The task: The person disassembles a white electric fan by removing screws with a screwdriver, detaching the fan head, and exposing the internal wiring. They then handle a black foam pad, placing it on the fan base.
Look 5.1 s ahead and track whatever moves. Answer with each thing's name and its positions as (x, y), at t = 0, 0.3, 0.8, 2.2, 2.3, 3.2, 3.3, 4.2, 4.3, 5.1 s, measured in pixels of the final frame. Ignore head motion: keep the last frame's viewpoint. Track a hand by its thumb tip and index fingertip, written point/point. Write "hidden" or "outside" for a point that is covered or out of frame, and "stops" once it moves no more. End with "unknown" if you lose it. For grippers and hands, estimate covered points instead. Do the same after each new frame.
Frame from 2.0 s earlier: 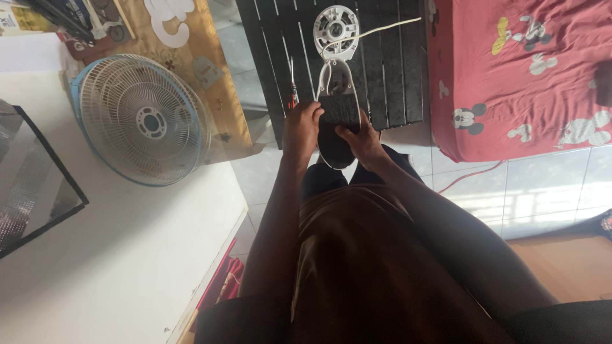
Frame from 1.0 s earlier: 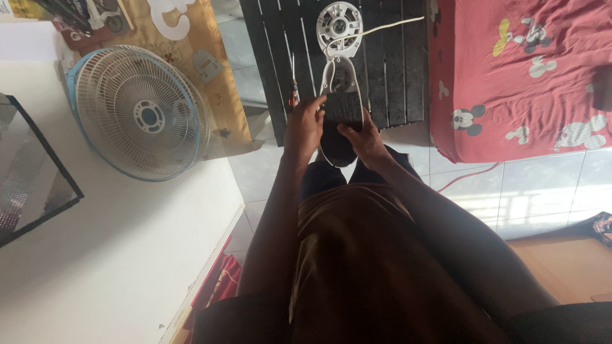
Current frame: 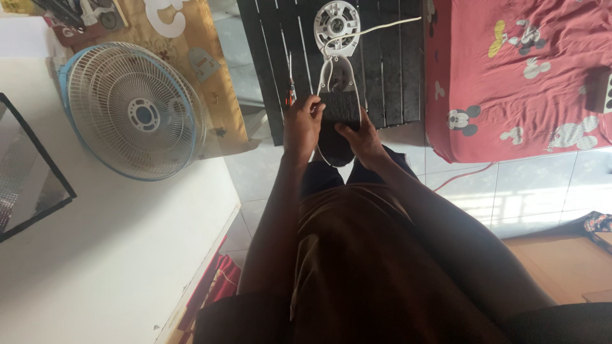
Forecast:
white fan body with black base cover: (338, 87) (339, 86) (339, 85) (337, 85) (335, 85) (334, 89) (334, 89) (328, 78) (330, 76) (342, 75)
left hand: (324, 105)/(319, 99) (324, 105)/(322, 98) (322, 101)/(319, 98) (322, 107)/(315, 92) (320, 99)/(317, 93) (225, 141)/(218, 138) (223, 139)/(219, 138) (263, 130)/(258, 125) (283, 120)/(279, 112) (353, 91)/(355, 81)
right hand: (338, 127)/(344, 106) (340, 127)/(345, 107) (338, 124)/(345, 105) (337, 123)/(343, 105) (337, 125)/(342, 106) (343, 134)/(339, 124) (344, 135)/(341, 124) (331, 116)/(334, 106) (333, 115)/(337, 103) (347, 122)/(354, 99)

